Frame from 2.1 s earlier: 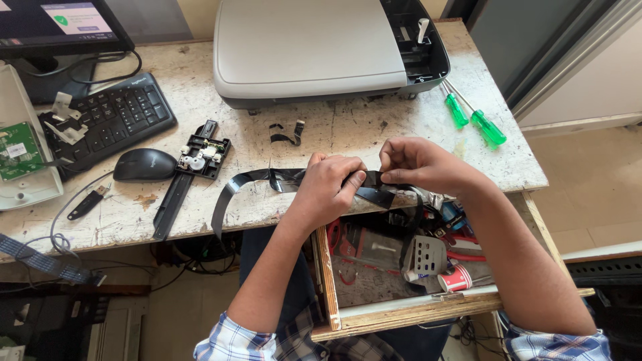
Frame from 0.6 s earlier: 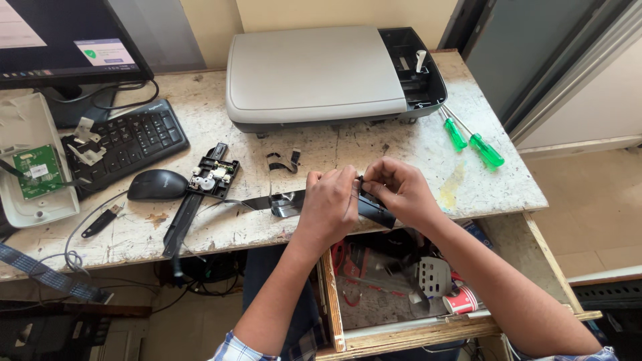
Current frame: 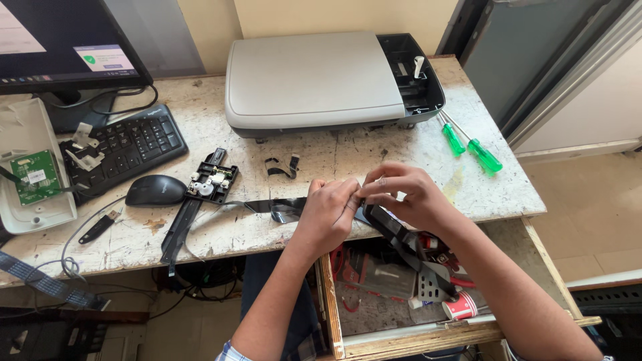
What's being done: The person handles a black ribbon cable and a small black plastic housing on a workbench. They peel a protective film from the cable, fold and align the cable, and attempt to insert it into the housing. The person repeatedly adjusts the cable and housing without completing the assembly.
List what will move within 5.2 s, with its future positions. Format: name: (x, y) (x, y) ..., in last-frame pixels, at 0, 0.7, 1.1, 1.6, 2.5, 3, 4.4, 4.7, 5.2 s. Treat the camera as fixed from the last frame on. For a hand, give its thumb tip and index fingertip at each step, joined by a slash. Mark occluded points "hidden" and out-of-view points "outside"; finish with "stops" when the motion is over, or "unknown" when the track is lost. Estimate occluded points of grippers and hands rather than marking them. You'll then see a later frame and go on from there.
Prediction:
long black ribbon cable: (363, 204) (364, 206) (364, 207) (360, 198) (363, 200) (363, 195) stops
left hand: (357, 194)/(356, 199) (355, 198)/(355, 203) (356, 198)/(355, 203) (350, 190)/(350, 193) (356, 198)/(353, 199) (350, 190)/(350, 194) (354, 201)/(353, 188) (373, 202)/(359, 176) (362, 191)/(363, 171)
right hand: (369, 201)/(359, 192) (370, 206)/(359, 201) (369, 210)/(358, 204) (368, 196)/(370, 184) (371, 196)/(373, 185) (370, 211)/(365, 179) (380, 208)/(372, 175) stops

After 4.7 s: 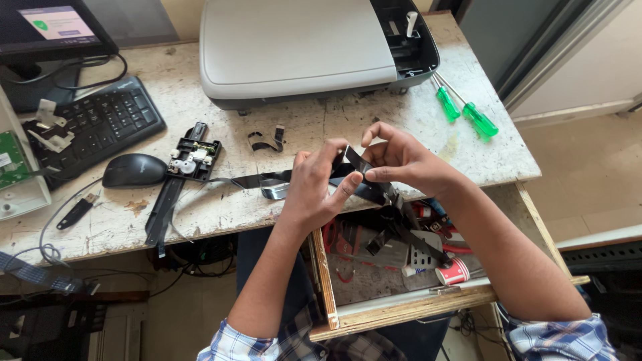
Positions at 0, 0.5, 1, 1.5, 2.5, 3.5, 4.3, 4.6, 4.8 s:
long black ribbon cable: (357, 161) (353, 162) (350, 167) (313, 158) (289, 170) (292, 180) (309, 155) (314, 154) (317, 149)
left hand: (364, 173)/(350, 146) (352, 162)/(353, 140) (342, 163)/(345, 151) (264, 147)/(271, 138) (252, 150)/(257, 142) (263, 157)/(266, 145) (273, 152)/(276, 142) (276, 154)/(282, 143) (278, 154)/(283, 142)
right hand: (368, 175)/(365, 146) (365, 174)/(363, 145) (362, 177)/(363, 149) (361, 178)/(363, 160) (336, 208)/(349, 205) (326, 210)/(315, 220) (373, 172)/(360, 149) (380, 171)/(368, 141) (396, 156)/(377, 131)

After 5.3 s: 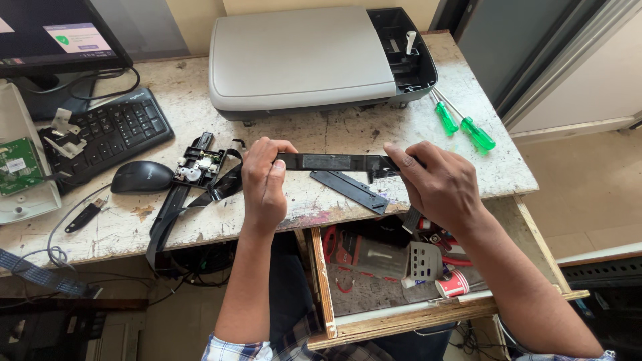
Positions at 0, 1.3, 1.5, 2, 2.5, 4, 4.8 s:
long black ribbon cable: (323, 162) (325, 171) (329, 170) (340, 166) (343, 166) (347, 166) (356, 170)
left hand: (281, 164)/(290, 158) (281, 178)/(280, 177) (290, 177)/(288, 173) (294, 175)/(291, 178) (294, 175)/(294, 177) (298, 173)/(296, 174) (343, 168)/(347, 153)
right hand: (400, 165)/(386, 147) (415, 156)/(399, 148) (419, 150)/(406, 140) (423, 149)/(414, 142) (422, 152)/(420, 156) (420, 150)/(423, 159) (414, 161)/(410, 167)

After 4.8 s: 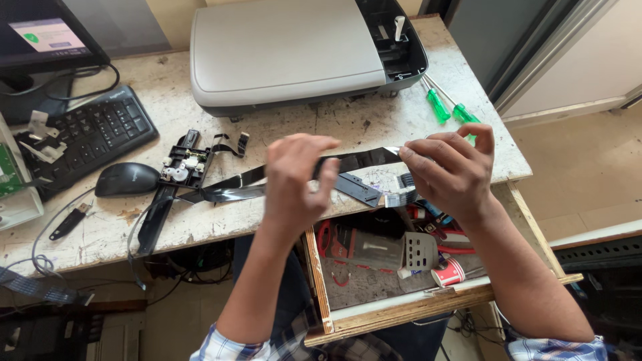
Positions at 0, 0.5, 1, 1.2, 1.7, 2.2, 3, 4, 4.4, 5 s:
long black ribbon cable: (346, 161) (312, 161) (296, 161) (293, 161) (293, 162) (293, 165) (296, 162) (297, 164) (297, 161) (297, 157)
left hand: (332, 160)/(337, 144) (386, 157)/(392, 135) (367, 146)/(368, 126) (362, 143)/(364, 123) (361, 145)/(363, 124) (359, 144)/(361, 124) (366, 149)/(367, 127) (376, 155)/(382, 137) (376, 151)/(380, 138) (374, 147)/(377, 139)
right hand: (406, 150)/(402, 157) (402, 159)/(398, 160) (422, 129)/(427, 142) (430, 129)/(435, 134) (426, 126)/(434, 135) (413, 149)/(430, 143) (381, 161)/(393, 154) (390, 151)/(393, 150) stops

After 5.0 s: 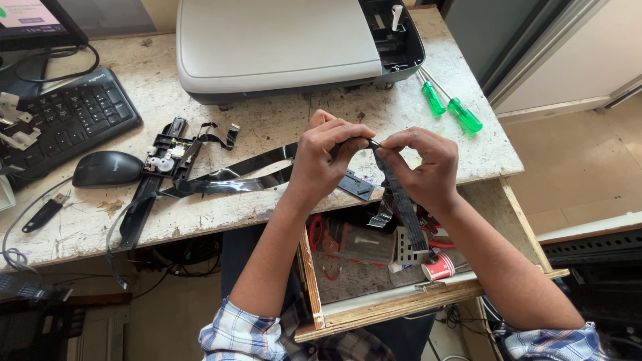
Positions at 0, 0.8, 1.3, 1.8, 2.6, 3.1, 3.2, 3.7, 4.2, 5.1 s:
long black ribbon cable: (289, 151) (292, 162) (288, 171) (287, 172) (282, 184) (320, 179) (315, 181) (315, 181) (316, 182) (317, 170)
left hand: (369, 143)/(372, 134) (368, 155)/(374, 136) (366, 157)/(368, 148) (367, 156)/(366, 152) (368, 165)/(369, 161) (318, 157)/(326, 145) (280, 167)/(285, 153) (289, 206)/(292, 158) (286, 206)/(287, 163) (286, 196)/(278, 167)
right hand: (379, 149)/(386, 146) (386, 147)/(387, 143) (384, 149)/(385, 147) (385, 150)/(387, 148) (375, 176)/(369, 156) (375, 173)/(370, 153) (375, 173)/(372, 156) (374, 174)/(371, 157) (375, 173)/(371, 156) (379, 167)/(377, 152)

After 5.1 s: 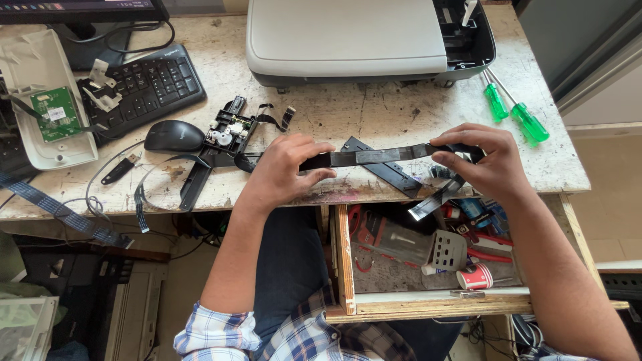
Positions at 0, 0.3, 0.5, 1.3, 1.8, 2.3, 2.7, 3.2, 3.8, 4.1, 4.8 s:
long black ribbon cable: (369, 156) (372, 154) (372, 152) (378, 145) (384, 135) (389, 138) (383, 135) (389, 141) (385, 142) (386, 136) (377, 134)
left hand: (336, 178)/(331, 149) (338, 178)/(332, 142) (339, 171)/(328, 145) (338, 171)/(321, 152) (304, 143)/(316, 125) (342, 163)/(320, 138) (336, 161)/(316, 134) (355, 152)/(354, 130) (351, 148)/(354, 136) (349, 149)/(354, 137) (335, 135)/(338, 126)
right hand: (433, 160)/(432, 145) (436, 155)/(436, 141) (437, 155)/(436, 141) (449, 140)/(451, 127) (465, 128)/(467, 117) (475, 119)/(473, 114) (467, 123)/(467, 115) (465, 126)/(464, 119) (463, 127)/(463, 120) (463, 127)/(462, 120) (446, 144)/(454, 140)

